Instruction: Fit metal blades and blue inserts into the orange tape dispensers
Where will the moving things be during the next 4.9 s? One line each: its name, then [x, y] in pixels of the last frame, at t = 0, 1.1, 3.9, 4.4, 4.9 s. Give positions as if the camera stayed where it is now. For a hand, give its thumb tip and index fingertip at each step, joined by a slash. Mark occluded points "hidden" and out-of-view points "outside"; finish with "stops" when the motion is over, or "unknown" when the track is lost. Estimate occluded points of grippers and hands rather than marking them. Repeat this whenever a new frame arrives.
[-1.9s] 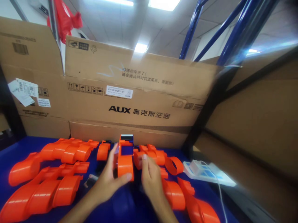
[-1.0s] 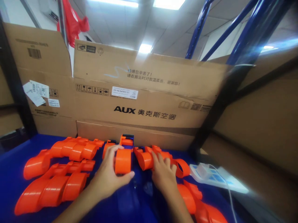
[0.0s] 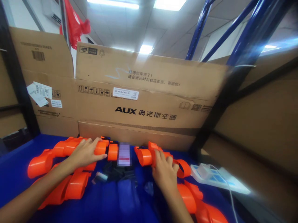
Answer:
orange tape dispenser: [155, 152] [152, 149] hidden [98, 155] [105, 160]
stack of metal blades: [101, 177] [101, 177] hidden hidden [134, 173]

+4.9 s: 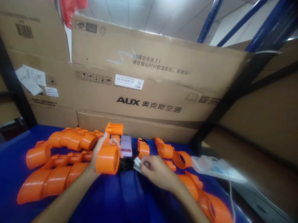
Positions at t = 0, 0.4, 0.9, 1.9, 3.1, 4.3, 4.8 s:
orange tape dispenser: [109, 154] [121, 168] [124, 168] [125, 176] [126, 178] hidden hidden
stack of metal blades: [138, 165] [144, 170] stops
metal blade: hidden hidden [144, 147] [146, 146] [139, 145] hidden hidden
left hand: [108, 132]/[118, 146] [123, 144]/[128, 158] [125, 146]/[128, 158] [127, 149]/[126, 147] [127, 148]/[127, 149] unknown
right hand: [140, 162]/[144, 170] [146, 164]/[152, 174] [148, 143]/[145, 143] [146, 147]/[145, 148] [149, 148]/[146, 148] [137, 164]/[129, 155] [137, 165]/[132, 163]

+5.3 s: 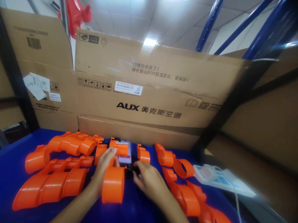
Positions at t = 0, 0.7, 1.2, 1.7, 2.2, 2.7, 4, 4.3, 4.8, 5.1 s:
orange tape dispenser: [114, 177] [127, 192] [122, 192] [121, 192] [122, 193] [122, 194] [125, 195] stops
metal blade: hidden [132, 155] [125, 151] [124, 152] [125, 152] stops
black plastic roller: [135, 169] [133, 159] [125, 156] [124, 155] [124, 156] [125, 157] stops
small blue insert: hidden hidden hidden [152, 188] [154, 183] [147, 160] [136, 162] stops
left hand: [116, 150]/[115, 159] [131, 163]/[132, 157] [128, 161]/[125, 162] [126, 159]/[124, 158] [127, 160]/[124, 158] [128, 161]/[125, 159] [129, 161]/[128, 159] [129, 161]/[128, 158] stops
right hand: [137, 171]/[134, 167] [140, 165]/[135, 156] [145, 163]/[142, 150] [154, 174]/[152, 173] [156, 185]/[154, 182] [151, 161]/[149, 150] [138, 167]/[137, 156] [138, 168]/[136, 158] [137, 169]/[137, 156] [137, 170]/[134, 157]

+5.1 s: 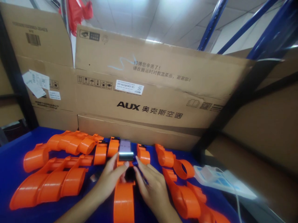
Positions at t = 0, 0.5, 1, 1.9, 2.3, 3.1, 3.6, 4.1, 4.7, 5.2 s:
orange tape dispenser: [124, 196] [125, 195] [122, 201] [123, 205] [114, 197] [119, 196] [121, 190] [127, 186] [134, 180] [134, 176]
black plastic roller: [126, 158] [126, 158] [132, 164] hidden hidden hidden hidden hidden hidden hidden
small blue insert: [135, 162] [134, 162] [141, 169] [135, 174] [111, 159] [114, 160] [115, 156] [119, 157] [122, 162] [122, 163]
large blue insert: hidden hidden hidden hidden hidden [137, 174] [137, 168] [134, 163] [137, 160] [137, 161]
left hand: [129, 161]/[129, 156] [129, 161]/[128, 161] [134, 168]/[127, 150] [138, 180]/[140, 161] [112, 154]/[126, 150] [115, 156]/[124, 147] [117, 152]/[125, 146] [120, 157]/[121, 146] [126, 161]/[122, 147] [126, 163]/[121, 147]
right hand: [137, 170]/[134, 157] [137, 171]/[134, 155] [146, 163]/[140, 153] [138, 175]/[142, 172] [139, 165]/[141, 173] [146, 165]/[152, 177] [141, 166]/[140, 162] [138, 171]/[134, 157] [144, 169]/[140, 158] [141, 170]/[138, 158]

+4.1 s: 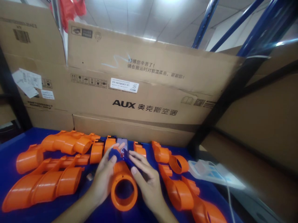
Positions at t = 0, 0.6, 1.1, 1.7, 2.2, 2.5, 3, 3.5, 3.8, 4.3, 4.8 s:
orange tape dispenser: [123, 183] [129, 176] [128, 172] [125, 164] [121, 157] [121, 156] [132, 185] [127, 160] [151, 147] [153, 150] [154, 151]
metal blade: hidden hidden hidden hidden hidden hidden [120, 146] [107, 141] hidden hidden hidden
black plastic roller: hidden hidden hidden hidden hidden hidden [120, 150] [110, 144] [143, 129] [150, 140] [150, 142]
small blue insert: [115, 155] [117, 159] [118, 161] [115, 166] hidden hidden hidden hidden hidden hidden hidden
large blue insert: [129, 160] [133, 156] [132, 158] [133, 163] [128, 168] [128, 167] [130, 163] [119, 152] hidden hidden hidden
left hand: [116, 155]/[117, 144] [121, 159]/[117, 145] [121, 160]/[117, 145] [120, 164]/[116, 142] [120, 161]/[114, 150] [121, 159]/[115, 147] [122, 162]/[122, 150] [113, 149]/[112, 148] [108, 147]/[113, 144] [113, 152]/[116, 158] [113, 154]/[116, 168]
right hand: [133, 167]/[129, 155] [139, 165]/[135, 155] [136, 167]/[134, 155] [132, 175]/[135, 153] [128, 175]/[131, 156] [129, 175]/[132, 155] [141, 160]/[134, 167] [134, 174]/[135, 157] [152, 153]/[152, 151] [151, 150]/[156, 153] [151, 150]/[157, 153]

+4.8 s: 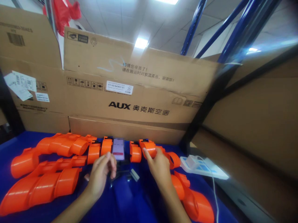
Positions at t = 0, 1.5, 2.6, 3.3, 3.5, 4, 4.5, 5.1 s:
orange tape dispenser: [161, 150] [152, 147] [160, 136] [116, 158] [114, 160] [115, 163] [113, 164] [113, 167]
left hand: [110, 152]/[113, 166] [125, 165]/[124, 184] [122, 161]/[125, 173] [108, 150]/[113, 147] [107, 149]/[114, 151] [110, 155]/[119, 156] [111, 156]/[120, 156] [114, 156]/[116, 154]
right hand: [146, 148]/[151, 151] [154, 149]/[158, 148] [169, 145]/[176, 143] [129, 179]/[125, 162] [136, 167]/[131, 164] [137, 176]/[138, 176] [138, 172]/[137, 177] [137, 173]/[139, 175]

